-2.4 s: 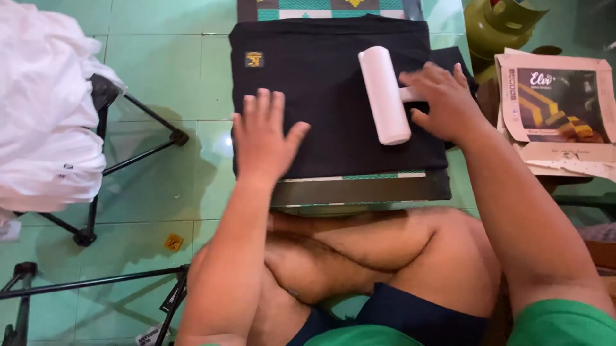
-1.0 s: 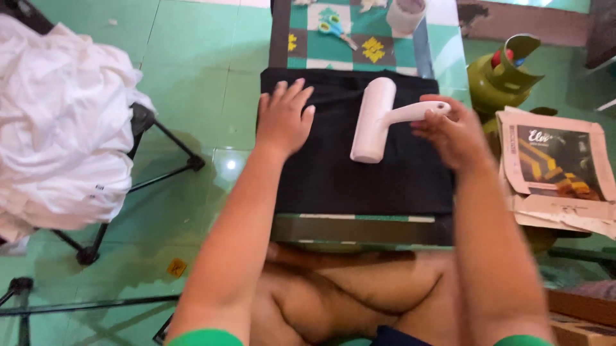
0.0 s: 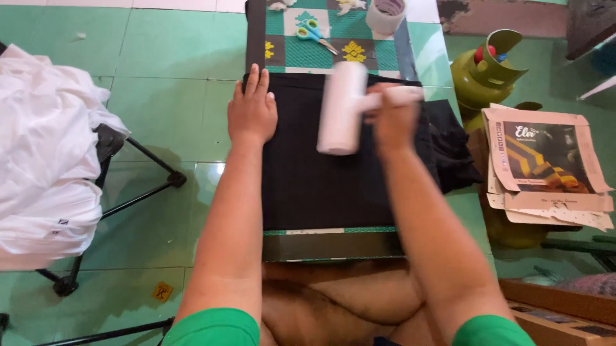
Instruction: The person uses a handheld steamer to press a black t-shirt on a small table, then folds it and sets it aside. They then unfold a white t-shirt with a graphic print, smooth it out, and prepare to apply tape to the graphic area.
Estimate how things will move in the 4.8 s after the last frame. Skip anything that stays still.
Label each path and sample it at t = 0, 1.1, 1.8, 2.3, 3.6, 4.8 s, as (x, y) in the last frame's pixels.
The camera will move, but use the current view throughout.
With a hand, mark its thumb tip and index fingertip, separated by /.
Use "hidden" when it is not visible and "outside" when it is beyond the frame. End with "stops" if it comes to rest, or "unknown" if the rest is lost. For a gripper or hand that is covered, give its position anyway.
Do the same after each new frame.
white lint roller: (346, 107) (383, 123) (407, 123) (376, 129) (362, 145) (363, 151)
left hand: (269, 94)/(264, 70) (269, 95)/(264, 72) (272, 101)/(265, 77) (273, 103)/(266, 78) (276, 102)/(268, 77) (304, 170)/(293, 142)
right hand: (381, 93)/(376, 90) (413, 101)/(413, 104) (438, 106)/(433, 107) (403, 103)/(402, 109) (381, 113)/(380, 121) (389, 127)/(386, 132)

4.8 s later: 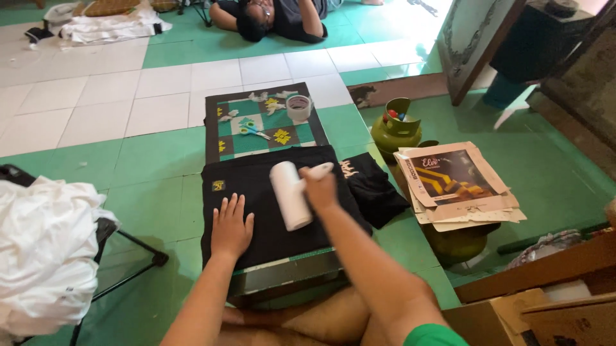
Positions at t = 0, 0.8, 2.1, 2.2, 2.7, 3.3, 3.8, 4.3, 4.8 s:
white lint roller: (293, 194) (307, 187) (269, 184) (284, 179) (365, 165) (274, 181) (386, 172) (359, 173) (315, 178)
left hand: (252, 216)/(242, 199) (241, 240)/(228, 222) (244, 237)/(233, 223) (244, 238)/(233, 223) (245, 237)/(234, 222) (245, 239)/(233, 223) (247, 237)/(235, 221) (262, 256)/(264, 240) (266, 262)/(269, 258)
right hand: (304, 174)/(304, 177) (325, 169)/(322, 164) (280, 161)/(284, 167) (296, 157)/(300, 161) (381, 144)/(387, 149) (287, 162)/(291, 168) (405, 154)/(419, 159) (389, 175)/(385, 171) (344, 186)/(340, 177)

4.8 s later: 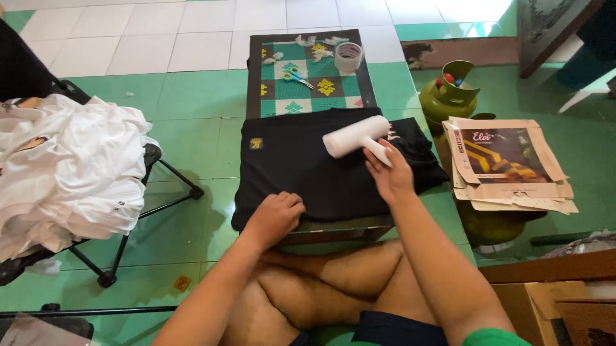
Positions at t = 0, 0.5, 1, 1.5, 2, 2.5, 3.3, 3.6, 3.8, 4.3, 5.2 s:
white lint roller: (357, 137) (325, 108) (324, 109) (324, 109) (324, 68) (351, 31) (345, 48) (345, 62) stops
black t-shirt with peach lettering: (313, 167) (313, 187) (319, 187) (319, 187) (319, 187) (319, 187) (319, 187) (319, 187) (319, 187) (319, 184) (332, 166)
left hand: (296, 214)/(299, 210) (281, 250)/(293, 223) (273, 224)/(256, 199) (256, 213)/(237, 192) (260, 212)/(243, 189) (262, 206)/(245, 186) (249, 198)/(232, 188) (239, 197)/(242, 202) (238, 199)/(238, 207) (258, 202)/(252, 220) (245, 103)/(228, 82)
right hand: (386, 150)/(383, 140) (337, 117)/(341, 111) (360, 163)/(361, 148) (362, 163)/(360, 150) (340, 92)/(345, 84) (365, 53)/(360, 62) (367, 65)/(373, 68) (381, 70)/(382, 72) (387, 84)/(389, 81) (397, 182)/(400, 198) (417, 207)/(428, 197)

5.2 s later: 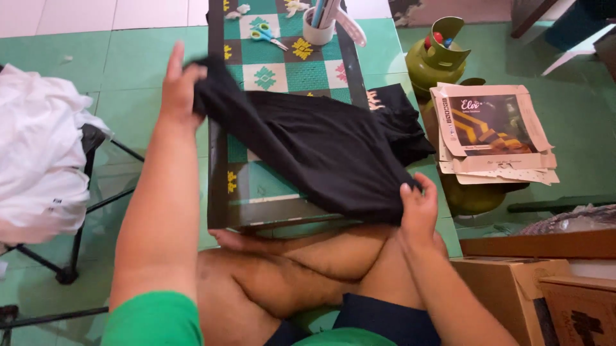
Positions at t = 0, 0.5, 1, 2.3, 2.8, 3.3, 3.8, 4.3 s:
black t-shirt with peach lettering: (313, 144) (304, 137) (296, 145) (302, 161) (291, 144) stops
left hand: (204, 71)/(181, 43) (237, 112)/(230, 101) (285, 228)/(279, 222) (218, 156)/(227, 149) (243, 134)/(236, 124) (255, 140)/(252, 130) stops
right hand: (405, 188)/(416, 177) (340, 259)/(331, 255) (369, 189)/(374, 186) (350, 90)/(333, 99) (330, 82)/(321, 80) (333, 52)/(330, 58) unknown

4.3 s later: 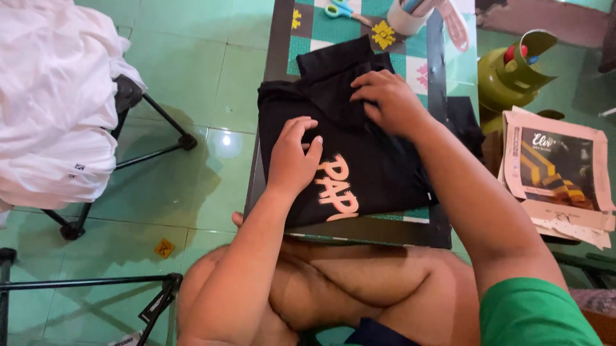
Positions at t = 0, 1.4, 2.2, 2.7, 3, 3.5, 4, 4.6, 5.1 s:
black t-shirt with peach lettering: (345, 144) (347, 139) (359, 161) (359, 164) (358, 162) (348, 157) (350, 161) (359, 170) (358, 187)
left hand: (319, 138)/(315, 126) (278, 182)/(263, 174) (288, 211)/(286, 210) (285, 209)/(285, 211) (280, 212)/(275, 214) (288, 127)/(274, 123) (284, 115)/(274, 118) (295, 261)/(317, 215) (300, 246)/(314, 235)
right hand: (367, 104)/(354, 97) (414, 146)/(423, 139) (429, 174)/(426, 175) (435, 190)/(428, 182) (431, 175)/(431, 179) (398, 116)/(405, 113) (405, 114)/(415, 105) (410, 259)/(404, 217) (427, 247)/(420, 242)

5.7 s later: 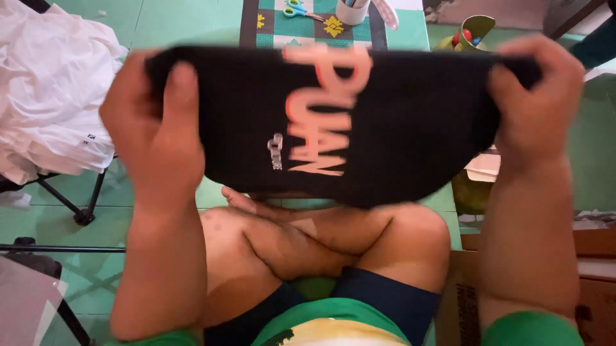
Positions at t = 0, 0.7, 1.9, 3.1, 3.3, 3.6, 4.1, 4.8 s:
black t-shirt with peach lettering: (342, 120) (325, 108) (328, 100) (322, 87) (312, 101) (306, 126) (307, 140) (312, 118)
left hand: (185, 66)/(184, 83) (258, 46)/(255, 45) (320, 86)/(317, 73) (271, 138)/(274, 125) (298, 168)/(295, 167) (305, 224)/(329, 182) (262, 202)/(273, 190) (263, 94)/(258, 95)
right hand: (484, 69)/(490, 60) (374, 46)/(381, 42) (377, 94)/(377, 79) (354, 134)/(342, 116) (364, 127)/(348, 113) (370, 168)/(341, 137) (365, 197)/(337, 172) (356, 110)/(361, 112)

